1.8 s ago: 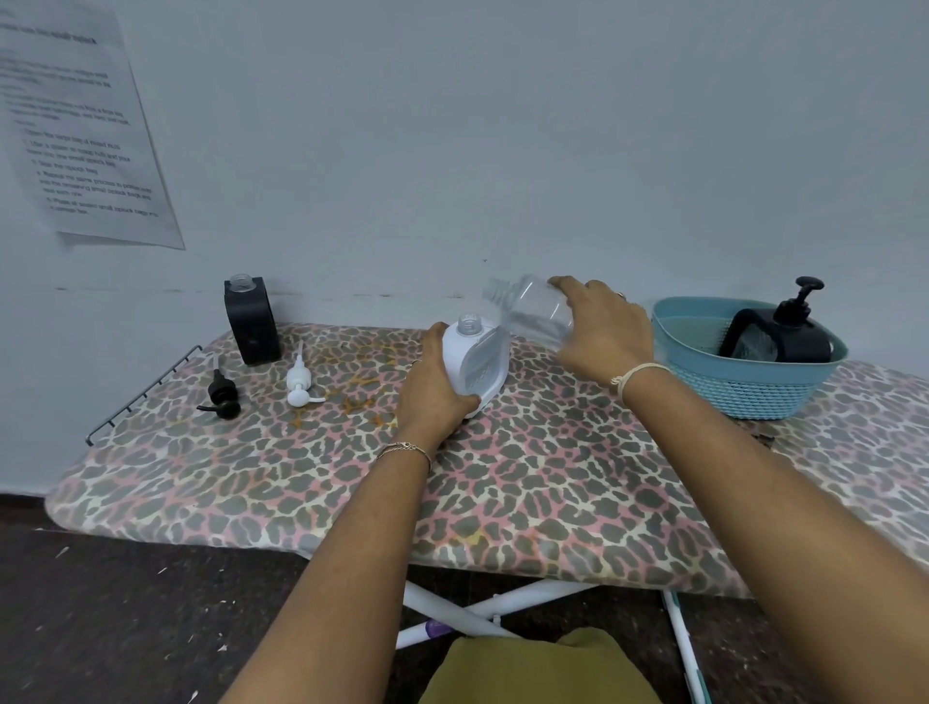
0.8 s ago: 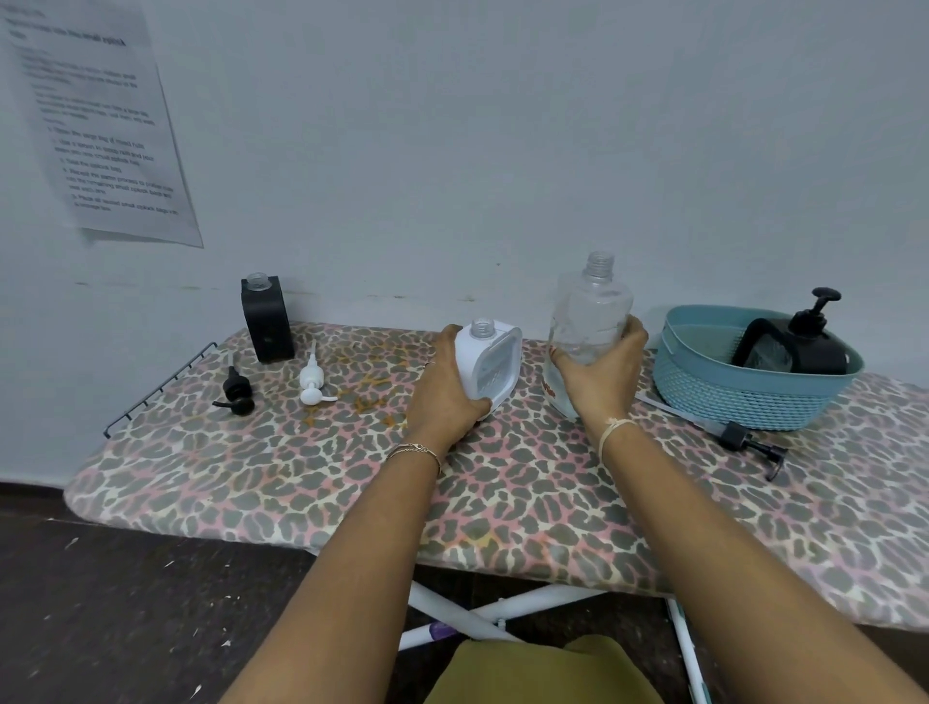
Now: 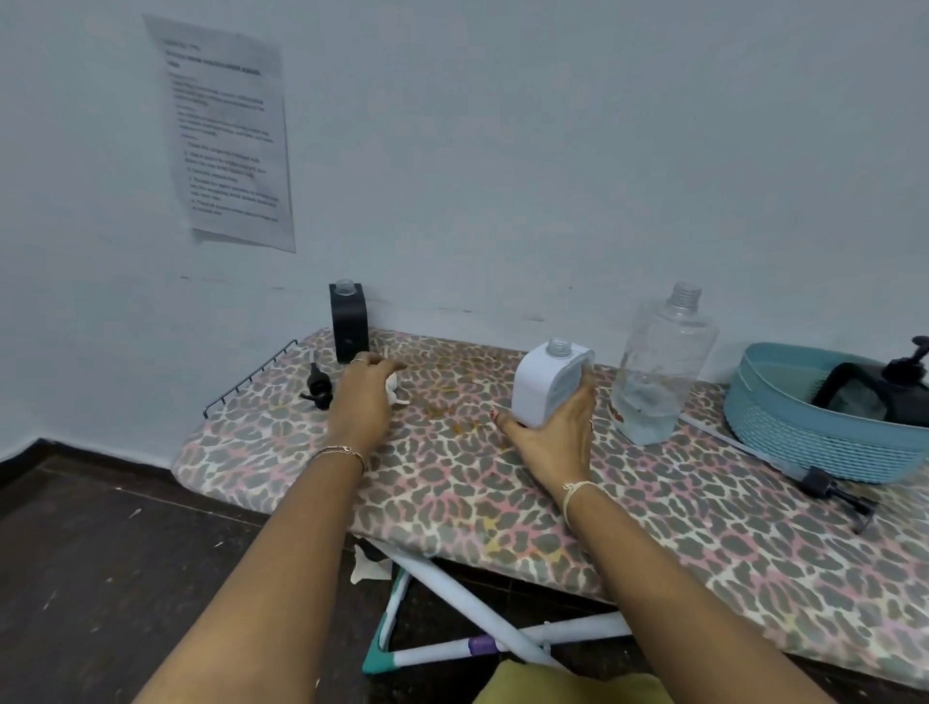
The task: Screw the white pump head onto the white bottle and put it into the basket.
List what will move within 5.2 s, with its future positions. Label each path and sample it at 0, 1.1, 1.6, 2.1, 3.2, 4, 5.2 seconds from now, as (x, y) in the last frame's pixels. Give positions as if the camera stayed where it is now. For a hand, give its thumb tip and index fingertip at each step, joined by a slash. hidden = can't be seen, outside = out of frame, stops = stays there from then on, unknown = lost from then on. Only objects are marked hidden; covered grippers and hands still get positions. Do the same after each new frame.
white pump head: (393, 386) (543, 230) (566, 279) (574, 324) (566, 326) (558, 329) (566, 333)
left hand: (378, 396)/(399, 366) (536, 221)/(546, 229) (564, 273)/(569, 278) (586, 330)/(569, 329) (591, 342)/(560, 334) (578, 341)/(551, 328) (583, 357)/(556, 338)
right hand: (495, 412)/(588, 362) (510, 419)/(583, 376) (511, 420)/(583, 378) (516, 418)/(583, 379) (519, 417)/(584, 380) (536, 409)/(574, 388) (553, 406)/(577, 380)

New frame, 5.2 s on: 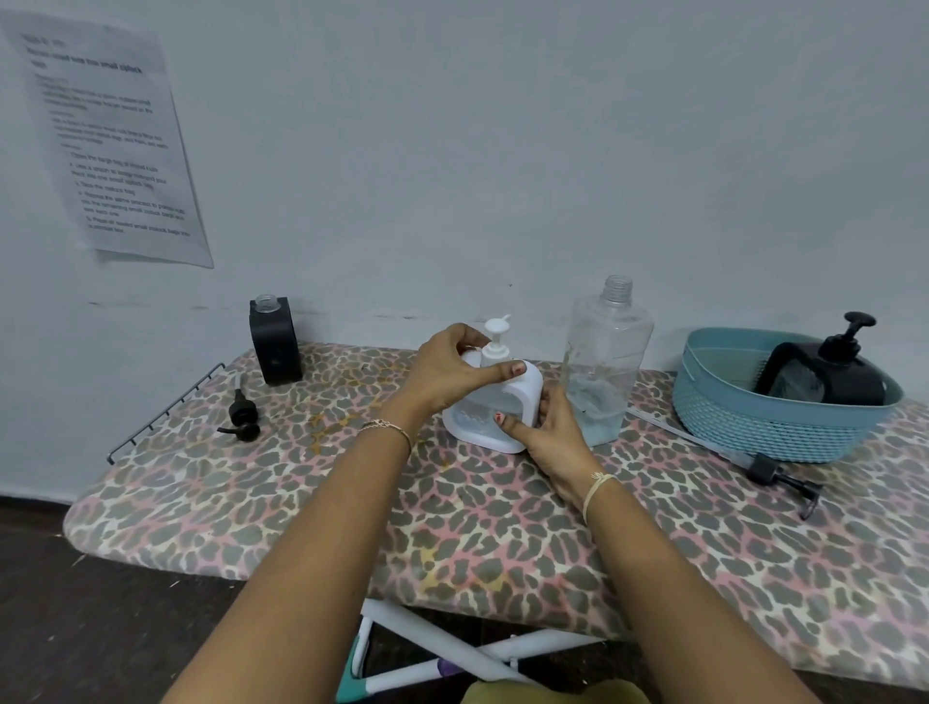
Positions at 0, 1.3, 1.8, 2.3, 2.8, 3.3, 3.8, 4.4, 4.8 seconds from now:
white dispenser bottle: (493, 404) (493, 405) (502, 412) (665, 410) (771, 338) (773, 348) (763, 382) (771, 384) (767, 372)
white pump head: (496, 338) (499, 339) (507, 340) (691, 315) (826, 239) (808, 267) (794, 328) stops
left hand: (518, 362)/(491, 343) (515, 364)/(496, 352) (524, 363)/(509, 353) (720, 340)/(675, 318) (855, 262)/(802, 252) (825, 290)/(798, 274) (805, 350)/(788, 339) (805, 350)/(773, 321) (733, 359)/(721, 332)
right hand: (494, 415)/(519, 384) (498, 420)/(511, 378) (502, 422)/(523, 382) (671, 405)/(713, 374) (781, 321)/(847, 297) (833, 340)/(855, 333) (857, 393)/(877, 363) (860, 390)/(865, 360) (803, 390)/(825, 362)

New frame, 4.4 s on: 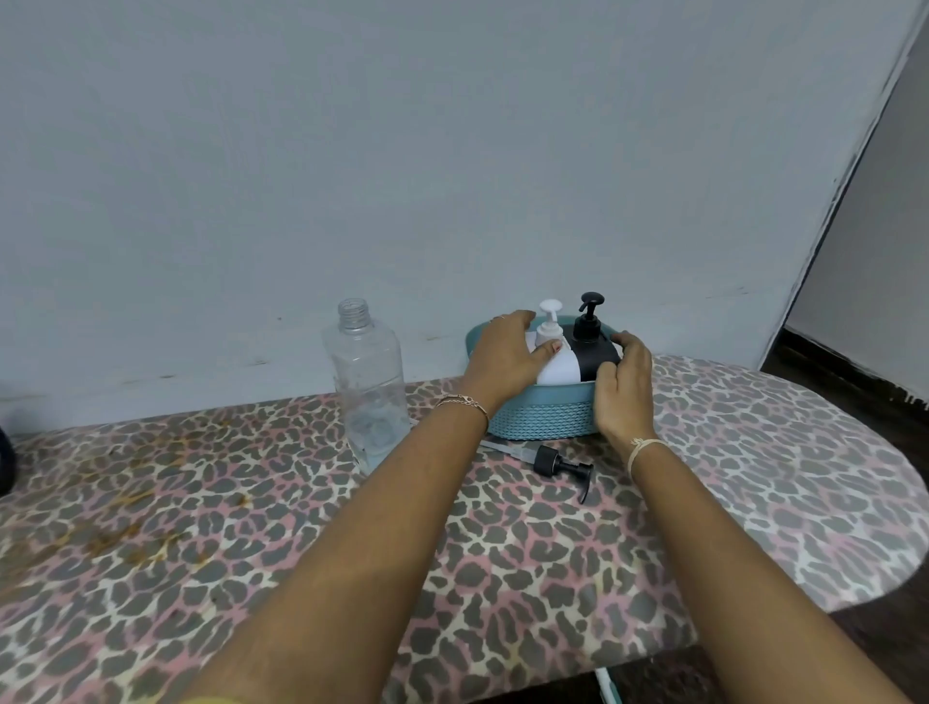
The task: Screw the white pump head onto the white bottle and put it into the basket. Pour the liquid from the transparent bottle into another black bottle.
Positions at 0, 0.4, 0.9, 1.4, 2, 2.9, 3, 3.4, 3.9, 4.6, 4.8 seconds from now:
transparent plastic bottle: (370, 389) (370, 389) (370, 389) (370, 389) (370, 389) (370, 389) (370, 389) (372, 395) (306, 379) (300, 388) (298, 389)
black dispenser bottle: (4, 462) (4, 462) (4, 462) (4, 462) outside (253, 440) (254, 436) (249, 435) (218, 438) stops
left hand: (557, 339)/(533, 313) (474, 369)/(463, 342) (152, 504)/(143, 479) outside outside (253, 463)/(195, 443) (260, 465)/(191, 433) (242, 466)/(191, 437) (203, 470)/(128, 427) stops
right hand: (610, 365)/(613, 335) (546, 384)/(560, 352) (227, 499)/(225, 476) (135, 494)/(126, 461) (158, 471)/(151, 451) (323, 438)/(339, 385) (336, 426)/(393, 363) (332, 408)/(390, 365) (303, 407)/(288, 335) (313, 408)/(254, 341) (312, 407)/(249, 342)

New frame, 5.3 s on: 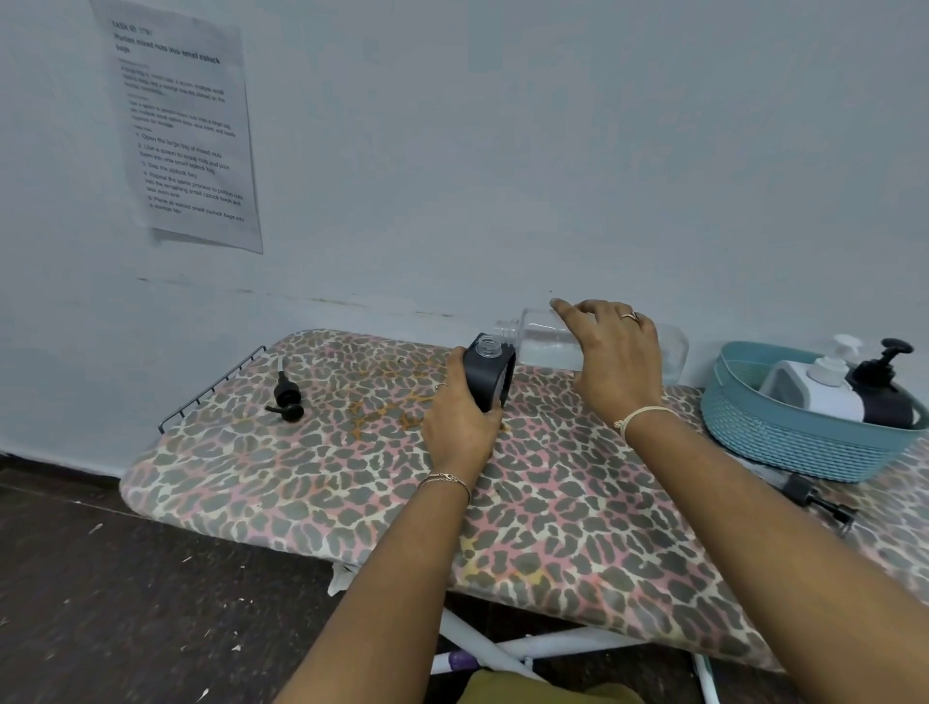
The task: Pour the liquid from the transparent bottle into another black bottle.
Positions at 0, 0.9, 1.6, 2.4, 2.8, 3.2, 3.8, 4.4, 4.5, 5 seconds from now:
left hand: (497, 394)/(456, 345) (497, 395)/(455, 346) (500, 400)/(457, 347) (503, 418)/(459, 351) stops
right hand: (598, 368)/(564, 305) (605, 359)/(565, 301) (608, 354)/(566, 301) stops

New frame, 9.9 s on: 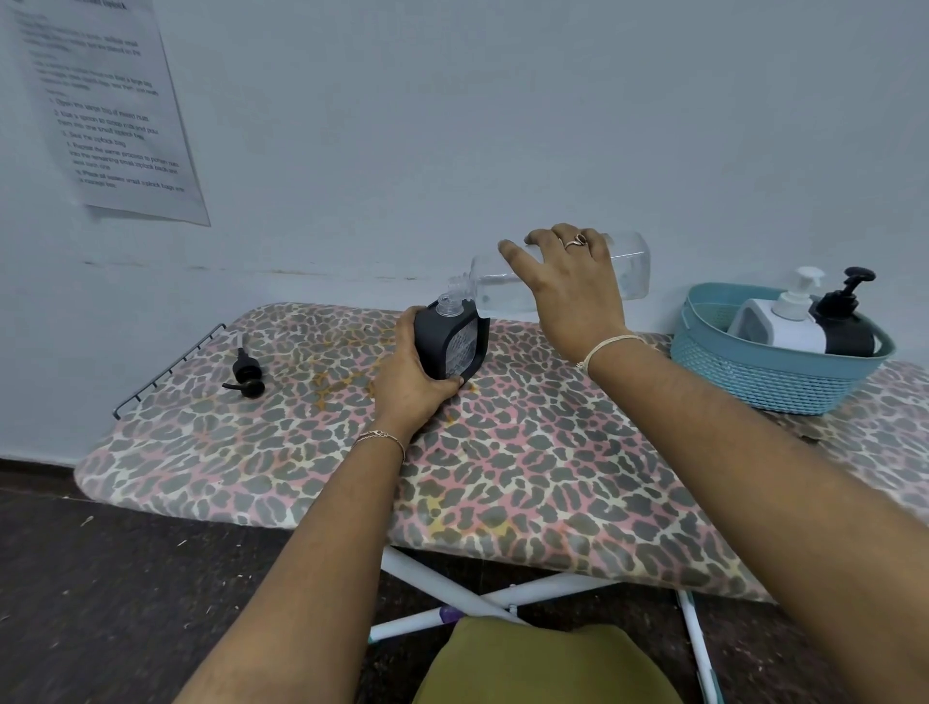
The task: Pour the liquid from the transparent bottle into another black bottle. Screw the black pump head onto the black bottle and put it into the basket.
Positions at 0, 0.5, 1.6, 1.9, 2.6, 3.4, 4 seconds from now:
transparent plastic bottle: (549, 276) (549, 276) (564, 312) stops
small black pump head: (247, 373) (247, 373) (247, 373) (247, 373) (247, 373) (246, 372) (270, 328)
left hand: (464, 378)/(420, 308) (464, 379)/(419, 307) (466, 378)/(421, 309) (467, 380)/(422, 309) (460, 405)/(386, 322) (272, 385)/(233, 357) (270, 340)/(242, 320)
right hand: (573, 297)/(522, 248) (571, 293)/(521, 245) (533, 313)/(583, 283) (533, 324)/(586, 299) (491, 389)/(585, 370) (398, 376)/(486, 344) (406, 378)/(478, 338)

